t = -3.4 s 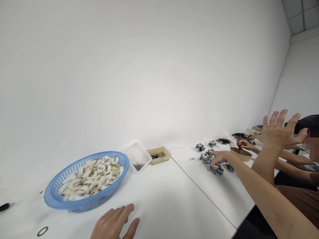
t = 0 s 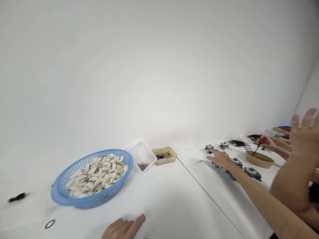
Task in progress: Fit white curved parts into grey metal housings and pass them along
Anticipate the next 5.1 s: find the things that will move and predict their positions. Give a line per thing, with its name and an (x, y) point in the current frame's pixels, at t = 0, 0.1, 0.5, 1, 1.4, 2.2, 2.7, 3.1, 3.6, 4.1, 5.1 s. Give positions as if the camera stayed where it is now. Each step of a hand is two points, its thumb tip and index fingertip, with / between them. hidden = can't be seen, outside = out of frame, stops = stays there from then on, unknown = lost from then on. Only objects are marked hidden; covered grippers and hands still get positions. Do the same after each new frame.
right hand: (215, 151)/(214, 148) (195, 159)/(195, 157) (147, 205)/(145, 208) (150, 217)/(152, 219) (151, 219)/(149, 225) (152, 217)/(151, 223) (151, 219)/(147, 224) stops

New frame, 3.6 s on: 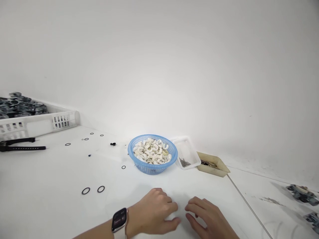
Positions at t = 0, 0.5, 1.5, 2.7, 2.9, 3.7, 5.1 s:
left hand: (177, 221)/(168, 215) (177, 221)/(169, 215) (178, 223)/(168, 217) (178, 227)/(169, 220) stops

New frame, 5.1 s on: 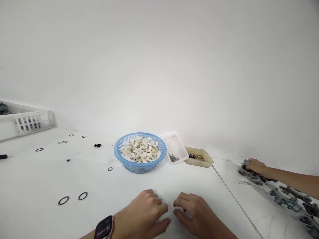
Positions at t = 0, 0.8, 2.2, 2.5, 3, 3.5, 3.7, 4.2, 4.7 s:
grey metal housing: hidden hidden hidden hidden hidden (18, 109) (18, 109) (18, 109) (86, 154)
left hand: (167, 221)/(160, 217) (166, 220)/(159, 218) (168, 222)/(161, 220) (167, 221)/(160, 219) (167, 221)/(160, 218) (167, 216)/(158, 214) (163, 203)/(155, 204) (161, 211)/(154, 203) (90, 155)/(85, 151)

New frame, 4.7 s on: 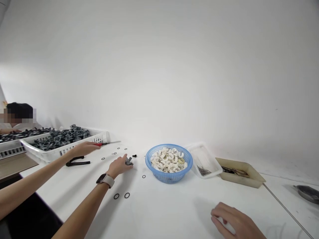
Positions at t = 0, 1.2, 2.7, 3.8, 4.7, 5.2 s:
grey metal housing: (128, 161) (179, 233) (137, 197) (135, 198) (141, 196) (175, 192)
white curved plastic part: hidden hidden (173, 157) hidden hidden (180, 207)
small metal pin: hidden hidden hidden hidden (199, 169) (194, 201)
left hand: (131, 163)/(127, 159) (178, 233)/(171, 218) outside/(196, 208) (187, 231)/(185, 208) (188, 227)/(185, 216) (183, 217)/(191, 206)

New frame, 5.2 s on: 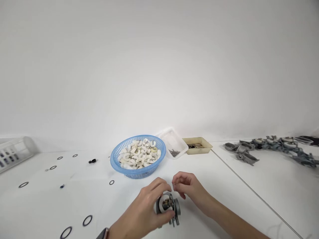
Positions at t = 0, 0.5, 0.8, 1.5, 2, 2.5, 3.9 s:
small metal pin: (174, 187) (171, 193) (172, 193) (172, 196) (173, 200) stops
left hand: (166, 210)/(173, 196) (165, 207)/(166, 199) (166, 209)/(165, 199) (169, 212)/(171, 200) (168, 210)/(170, 199) stops
right hand: (174, 187)/(173, 185) (174, 194)/(171, 191) (175, 195)/(173, 191) (173, 195)/(172, 193) (175, 205)/(170, 195) (174, 208)/(169, 195) (173, 206)/(170, 198)

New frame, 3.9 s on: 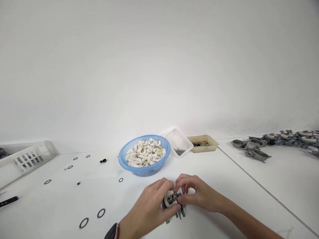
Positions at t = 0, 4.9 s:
right hand: (178, 201)/(175, 194) (193, 167)/(211, 172)

